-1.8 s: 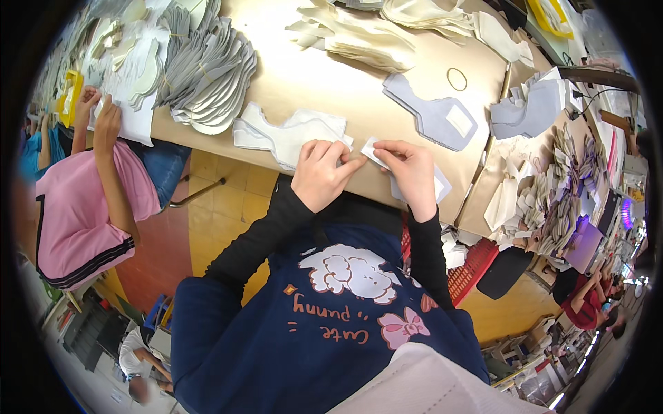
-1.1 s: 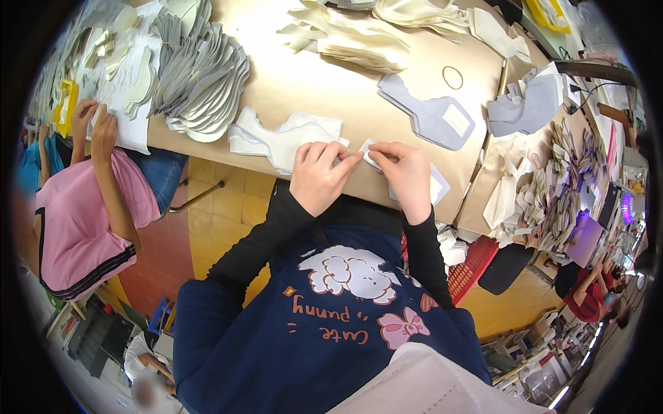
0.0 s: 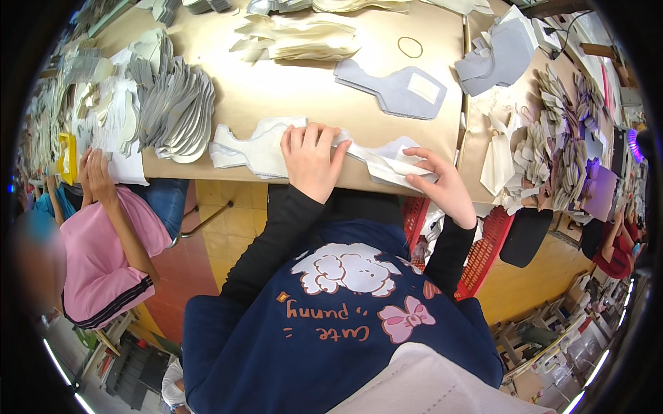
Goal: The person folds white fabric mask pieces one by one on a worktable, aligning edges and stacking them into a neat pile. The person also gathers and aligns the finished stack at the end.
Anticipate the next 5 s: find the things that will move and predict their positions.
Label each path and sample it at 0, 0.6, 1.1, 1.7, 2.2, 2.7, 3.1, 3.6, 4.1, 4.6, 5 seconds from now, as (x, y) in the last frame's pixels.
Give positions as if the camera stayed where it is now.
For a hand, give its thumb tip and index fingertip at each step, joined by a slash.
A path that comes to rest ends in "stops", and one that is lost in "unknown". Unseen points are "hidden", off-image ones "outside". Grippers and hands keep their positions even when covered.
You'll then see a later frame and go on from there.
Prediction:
white translucent fabric lining: (387, 164) (393, 161) (410, 165) (416, 165) (415, 164) (416, 164) (394, 156) (394, 156) (394, 156) (407, 165) (412, 159)
gray shaped fabric panel: (394, 151) (394, 151) (394, 151) (394, 151) (394, 151) (394, 151) (394, 151) (394, 151) (394, 151) (407, 165) (413, 159)
left hand: (344, 142)/(336, 133) (347, 172)/(365, 161) (380, 163)/(394, 159) (390, 162)/(402, 156) (391, 156)/(402, 153) (389, 164)/(406, 155) (380, 197)/(405, 175) (367, 188)/(379, 173) (374, 193)/(384, 173) (391, 176)/(409, 144) (380, 159)/(380, 124)
right hand: (408, 181)/(405, 153) (414, 173)/(411, 148) (410, 185)/(426, 150) (412, 186)/(414, 182) (410, 188)/(412, 184) (401, 204)/(406, 192) (409, 180)/(424, 155) (384, 172)/(380, 146) (426, 160)/(432, 132) (422, 178)/(437, 153) (431, 175)/(433, 160)

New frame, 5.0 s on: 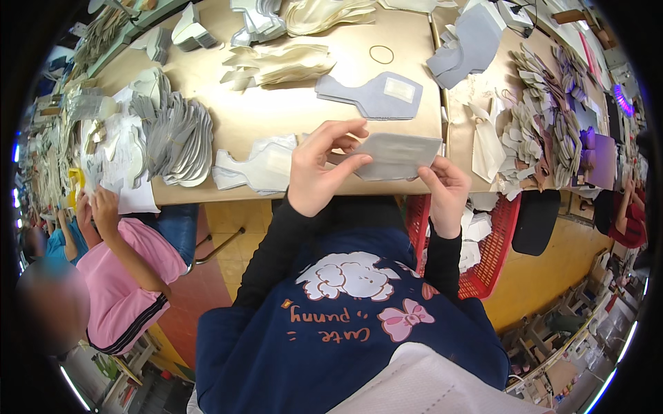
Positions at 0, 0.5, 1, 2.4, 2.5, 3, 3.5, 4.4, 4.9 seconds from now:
white translucent fabric lining: (392, 155) (314, 158) (260, 163) stops
gray shaped fabric panel: (392, 155) (340, 171) (261, 163) stops
white translucent fabric lining: hidden hidden hidden (296, 55) (298, 60) (299, 65) (299, 66) (301, 130) (397, 201)
left hand: (365, 162)/(359, 129) (323, 182)/(322, 180) (250, 165)/(241, 130) (298, 70)/(299, 68) (296, 71)/(296, 64) (292, 71)/(297, 62) (294, 70)/(296, 65) (292, 161)/(293, 156) (367, 194)/(371, 188)
right hand: (418, 170)/(418, 156) (385, 178)/(380, 175) (390, 136)/(392, 112) (307, 65)/(305, 57) (307, 71)/(303, 60) (307, 75)/(301, 64) (309, 74)/(302, 60) (326, 116)/(289, 111) (390, 208)/(382, 191)

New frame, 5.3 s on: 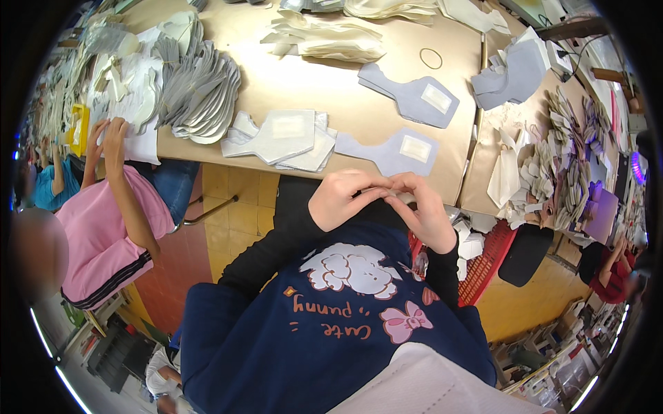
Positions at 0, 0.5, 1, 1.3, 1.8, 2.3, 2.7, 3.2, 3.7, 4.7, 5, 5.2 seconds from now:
white translucent fabric lining: (398, 194) (419, 172) (386, 164) (377, 153) (376, 153) (375, 152) (376, 151) (413, 169) (414, 165) (419, 165) stops
left hand: (379, 198)/(388, 187) (376, 189)/(387, 166) (360, 182)/(366, 161) (360, 182)/(366, 161) (361, 183)/(367, 161) (361, 182)/(365, 154) (361, 180)/(365, 155) (357, 181)/(369, 155) (365, 184)/(385, 160) (399, 173)/(407, 161) (402, 175)/(410, 154) (405, 164)/(411, 142)
right hand: (385, 201)/(388, 179) (421, 188)/(417, 178) (390, 166)/(383, 158) (381, 153)/(375, 148) (381, 154)/(375, 149) (379, 153)/(374, 147) (382, 155)/(377, 146) (440, 177)/(437, 152) (442, 163)/(440, 146) (438, 160)/(438, 141) (441, 177)/(452, 143) (446, 168)/(461, 148)

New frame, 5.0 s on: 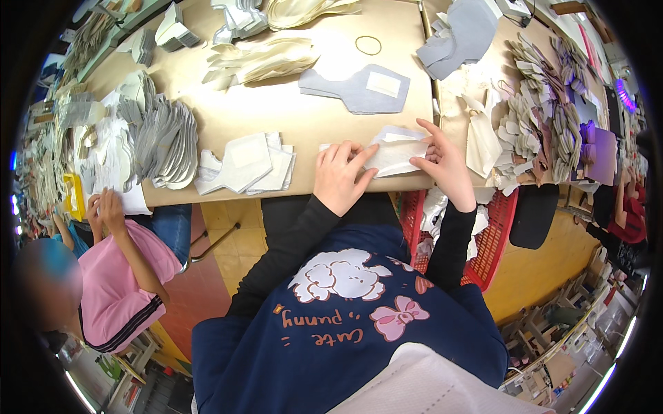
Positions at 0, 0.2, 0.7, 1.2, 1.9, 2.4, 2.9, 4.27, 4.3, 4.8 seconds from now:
white translucent fabric lining: (390, 156) (389, 158) (385, 153) (381, 161) (349, 168) (386, 157) stops
left hand: (372, 170)/(374, 147) (372, 159)/(372, 135) (374, 133)/(370, 132) (363, 162)/(375, 141) (354, 171)/(374, 153) (363, 157)/(363, 151) (348, 156)/(369, 141) (361, 176)/(369, 163) (359, 181)/(369, 167) (362, 193)/(371, 178)
right hand: (414, 161)/(417, 124) (417, 151)/(428, 126) (412, 157)/(414, 149) (407, 166)/(403, 153) (363, 188)/(356, 174) (413, 162)/(411, 142) unknown

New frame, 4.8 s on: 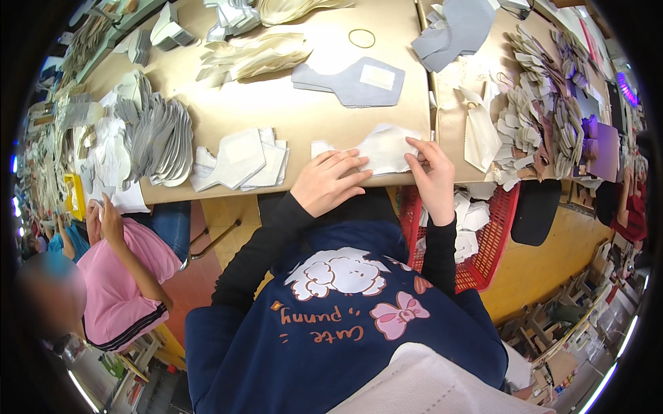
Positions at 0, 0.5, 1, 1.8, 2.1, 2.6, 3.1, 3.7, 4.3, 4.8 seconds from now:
white translucent fabric lining: (380, 151) (391, 148) (402, 149) (392, 155) (390, 154) (375, 155) (349, 140) (388, 142) stops
left hand: (358, 188)/(367, 172) (375, 161)/(381, 139) (397, 156)/(407, 135) (398, 139)/(398, 132) (401, 139)/(401, 130) (384, 130)/(383, 130) (346, 115)/(346, 110) (389, 131)/(391, 117) (383, 126)/(390, 121) (384, 128)/(391, 125)
right hand: (408, 158)/(408, 139) (411, 162)/(412, 146) (408, 178)/(408, 167) (405, 181)/(404, 169) (403, 177)/(405, 165) (391, 169)/(396, 154) (389, 170)/(396, 145) (393, 165)/(399, 145) (399, 161)/(400, 152) (400, 160)/(400, 149)

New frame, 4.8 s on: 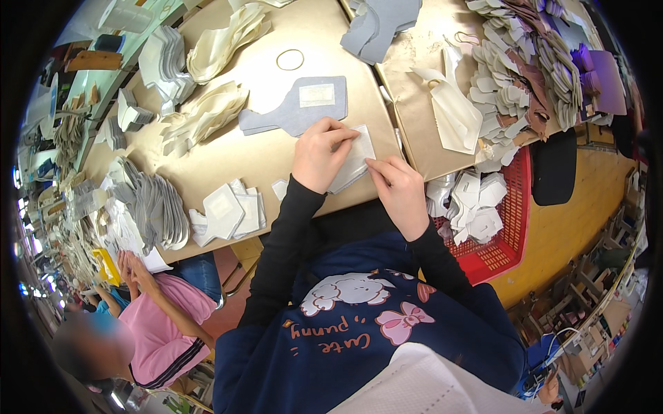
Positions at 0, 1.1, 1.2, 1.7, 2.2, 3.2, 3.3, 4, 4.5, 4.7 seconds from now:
gray shaped fabric panel: (350, 166) (350, 166) (350, 166) (352, 182) (345, 182) (340, 183) (342, 185) (342, 190) (347, 174) (352, 178)
white translucent fabric lining: (352, 158) (330, 174) (330, 174) (340, 191) (331, 193) (330, 191) (333, 192) (334, 195) (343, 176) (349, 180)
left hand: (348, 140)/(354, 135) (348, 202)/(319, 170) (341, 206)/(324, 175) (326, 202)/(320, 186) (324, 203)/(322, 186) (328, 200)/(321, 195) (336, 198)/(327, 192) (344, 204)/(338, 204) (344, 192)/(345, 187) (342, 193)/(342, 177)
right hand: (372, 169)/(369, 158) (342, 180)/(326, 155) (342, 172)/(323, 152) (359, 171)/(361, 159) (359, 183)/(355, 175) (344, 188)/(334, 187) (344, 190)/(336, 190) (353, 198)/(351, 203) (364, 179)/(361, 175) (364, 180)/(364, 171)

